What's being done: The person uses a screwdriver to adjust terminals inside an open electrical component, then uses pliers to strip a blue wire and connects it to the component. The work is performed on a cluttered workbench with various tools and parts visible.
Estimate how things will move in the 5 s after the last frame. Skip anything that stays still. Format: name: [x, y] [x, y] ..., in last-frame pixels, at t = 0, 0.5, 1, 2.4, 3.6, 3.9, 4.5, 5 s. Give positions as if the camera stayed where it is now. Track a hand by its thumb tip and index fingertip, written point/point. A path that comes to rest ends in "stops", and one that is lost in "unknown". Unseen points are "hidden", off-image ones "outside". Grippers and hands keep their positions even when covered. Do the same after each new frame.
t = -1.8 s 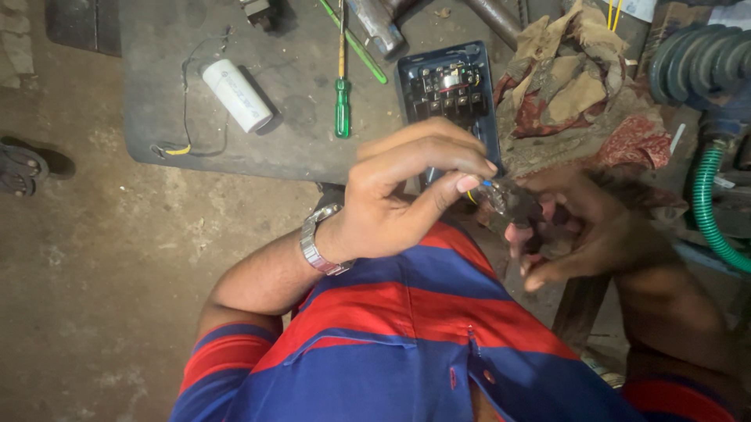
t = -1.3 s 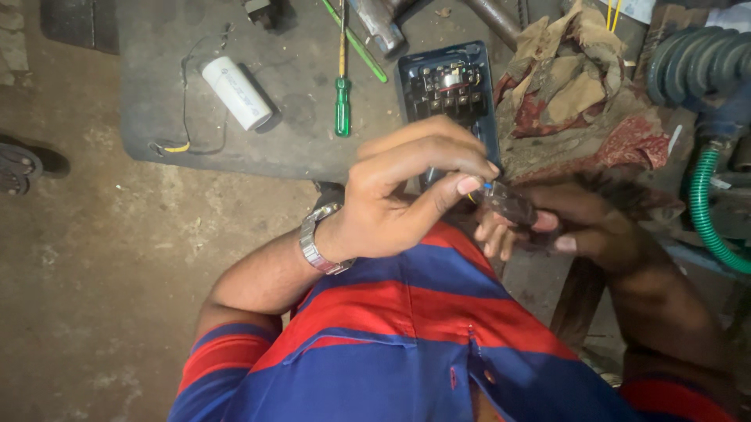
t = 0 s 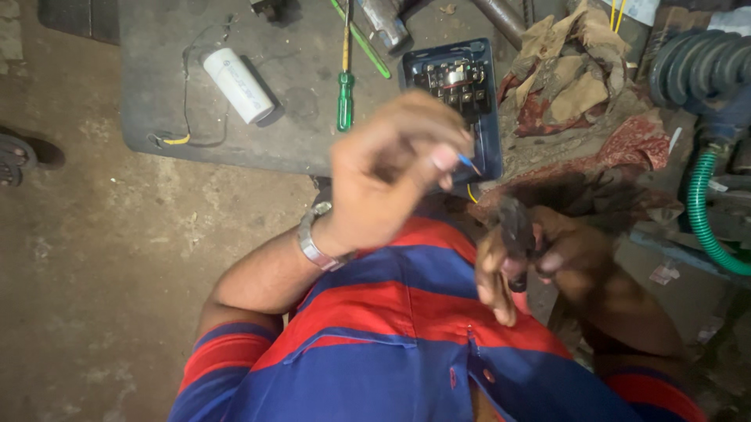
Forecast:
red and black pliers: [516, 240] [528, 200] [515, 156] [549, 160] [575, 132] [573, 130] [596, 202] [612, 258]
short blue wire: [465, 161] [451, 137] [461, 134] [476, 137] [479, 132] [484, 130] [447, 124] [428, 135]
left hand: [448, 153]/[458, 149] [430, 130]/[436, 125] [444, 131]/[445, 112] [462, 152]/[476, 119] [464, 143]/[470, 130] [462, 148]/[465, 123] [433, 128]/[439, 111] [415, 139]/[418, 126]
right hand: [548, 266]/[493, 263] [522, 223]/[501, 177] [501, 186]/[494, 144] [563, 162]/[542, 118] [615, 94]/[663, 76] [572, 122]/[579, 76] [562, 211]/[559, 170] [517, 256]/[532, 209]

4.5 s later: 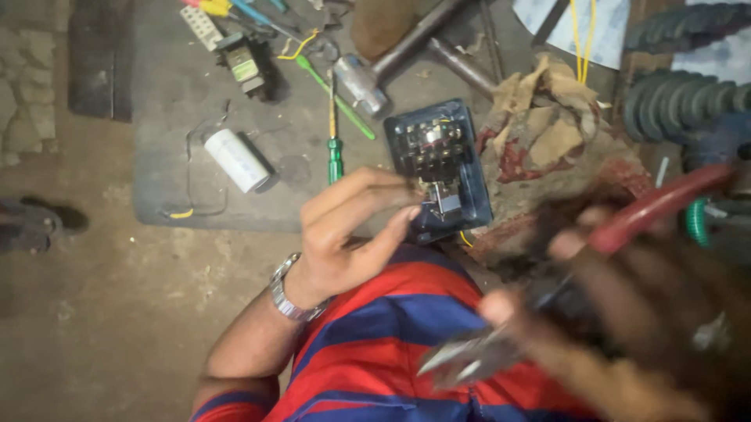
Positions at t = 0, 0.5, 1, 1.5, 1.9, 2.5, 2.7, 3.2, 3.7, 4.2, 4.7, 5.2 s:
red and black pliers: [563, 281] [581, 336] [569, 220] [558, 216] [510, 224] [327, 133] [303, 128] [296, 141] stops
short blue wire: [422, 205] [405, 218] [437, 234] [452, 231] [349, 210] [229, 186] [213, 180] [220, 177] [228, 183] [180, 161] [203, 163] hidden
left hand: [411, 208]/[413, 196] [394, 221]/[395, 211] [420, 237]/[428, 231] [440, 238]/[448, 226] [395, 238]/[401, 216] [213, 188]/[216, 172] [196, 183]/[201, 167] [205, 182]/[202, 177] [203, 192]/[200, 182] [176, 168]/[162, 155] [203, 172]/[193, 157] [205, 185]/[190, 178]
right hand: [536, 287]/[528, 247] [498, 334]/[506, 289] [595, 157]/[589, 166] [569, 191]/[588, 168] [509, 250]/[516, 228] [319, 161]/[307, 108] [297, 152]/[290, 97] [239, 162]/[225, 137] [247, 184]/[251, 176] [307, 160]/[318, 152] [318, 181]/[318, 158] [309, 174]/[322, 139]

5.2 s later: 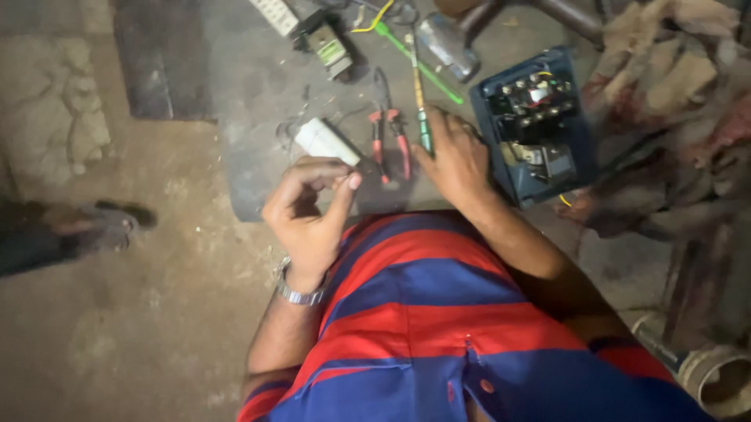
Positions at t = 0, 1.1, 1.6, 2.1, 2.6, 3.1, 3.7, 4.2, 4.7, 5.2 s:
short blue wire: hidden hidden [620, 183] [656, 168] [649, 168] [641, 159] [626, 174] [615, 180] [618, 189] [610, 201]
green-handled screwdriver: [421, 111] [714, 127] [684, 191] [704, 183] [688, 173] [672, 139] [657, 148] [653, 149] [651, 157] [642, 167]
left hand: [354, 175]/[342, 170] [528, 187]/[527, 177] [598, 187]/[603, 179] [640, 189]/[647, 168] [641, 191]/[645, 179] [636, 189]/[639, 163] [633, 215]/[631, 194] [617, 219]/[610, 184] [616, 219]/[621, 195] [608, 227]/[626, 202]
right hand: [414, 147]/[426, 108] outside [644, 212]/[648, 176] [657, 169]/[674, 162] [652, 165]/[666, 156] [634, 149]/[640, 136] [618, 178]/[613, 173] [615, 171]/[612, 171] [617, 183]/[608, 182] [609, 194]/[605, 191]

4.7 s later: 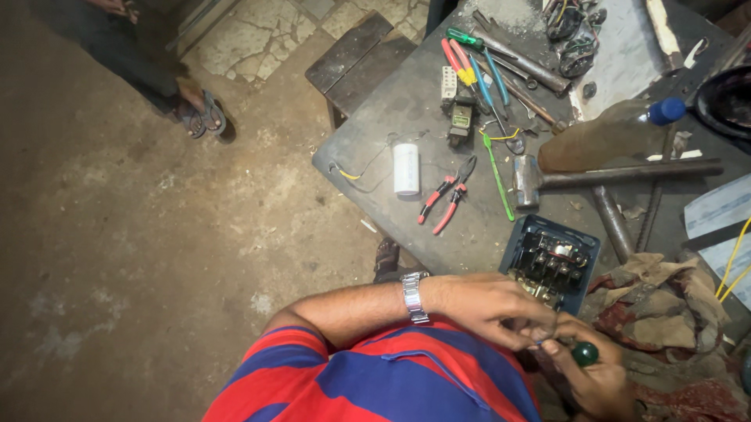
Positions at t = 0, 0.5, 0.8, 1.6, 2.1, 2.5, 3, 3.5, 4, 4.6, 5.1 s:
short blue wire: [542, 340] [531, 343] [534, 343] [534, 337] [536, 335] [532, 335] [555, 317] [574, 300] [575, 298] [550, 306] [540, 318]
green-handled screwdriver: [582, 353] [572, 354] [576, 355] [576, 348] [580, 349] [575, 348] [623, 354] [592, 330] [591, 340] [587, 336] [563, 350]
open blue electrical starter box: [548, 270] [548, 270] [548, 270] [548, 270] [548, 270] [548, 270] [548, 270] [537, 287] [525, 284] [539, 282] [539, 282]
left hand: [524, 349]/[539, 335] [515, 351]/[539, 341] [521, 348]/[533, 339] [518, 343]/[530, 334] [521, 343]/[532, 329] [517, 343]/[528, 332] [512, 309]/[521, 292] [485, 303]/[496, 281] [487, 329]/[489, 294] [539, 309]/[537, 302] [528, 311]/[528, 306]
right hand: [546, 344]/[540, 339] [535, 347]/[534, 343] [539, 346]/[541, 346] [538, 337]/[542, 337] [542, 337]/[545, 336] [537, 337]/[540, 338] [593, 329]/[597, 328] [575, 307]/[580, 309] [579, 308]/[579, 305] [554, 310]/[561, 302] [548, 324]/[554, 318]

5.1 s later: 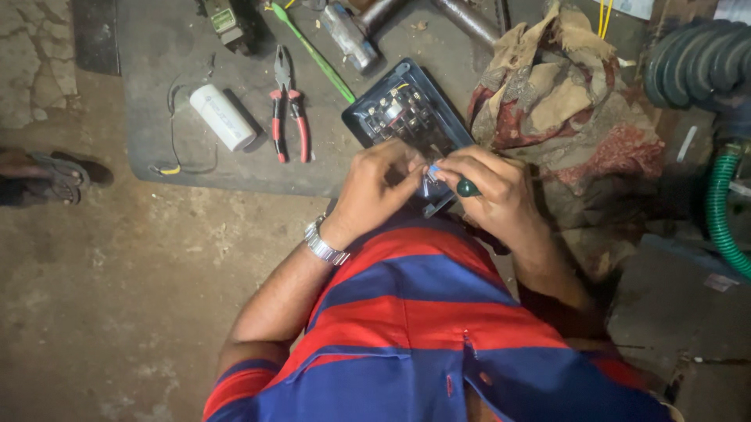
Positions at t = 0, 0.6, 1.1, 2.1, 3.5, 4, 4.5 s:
short blue wire: [433, 171] [429, 141] [421, 110] [419, 108] [421, 92] [421, 91] [414, 104]
green-handled screwdriver: [467, 188] [460, 148] [451, 103] [447, 108] [449, 78] [455, 81] [528, 65]
left hand: [419, 171]/[418, 166] [406, 155]/[395, 135] [397, 129]/[382, 101] [408, 123]/[390, 98] [419, 98]/[402, 63] [421, 100]/[410, 67] [413, 109]/[410, 83]
right hand: [442, 172]/[443, 163] [433, 141]/[439, 135] [428, 105]/[436, 102] [427, 107]/[431, 104] [433, 91]/[436, 84] [430, 93]/[437, 85] [493, 42]/[504, 50]

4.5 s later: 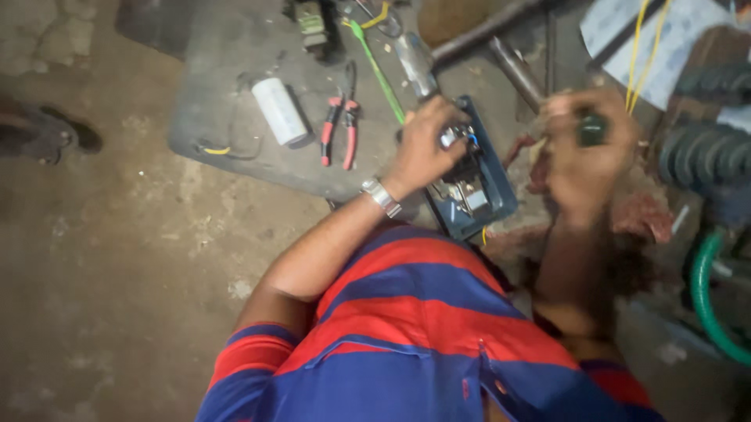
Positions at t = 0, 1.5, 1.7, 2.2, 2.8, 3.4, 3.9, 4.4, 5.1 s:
green-handled screwdriver: [584, 129] [546, 138] [547, 139] [547, 140] [545, 139] [529, 123] [522, 120] [517, 118] [518, 115]
right hand: [558, 104]/[563, 112] [613, 136]/[573, 122] [616, 137]/[575, 123] [614, 139]/[575, 125] [607, 135]/[573, 126] [590, 125]/[578, 82] [573, 118]/[586, 72] [551, 105]/[570, 70] [568, 93]/[572, 67]

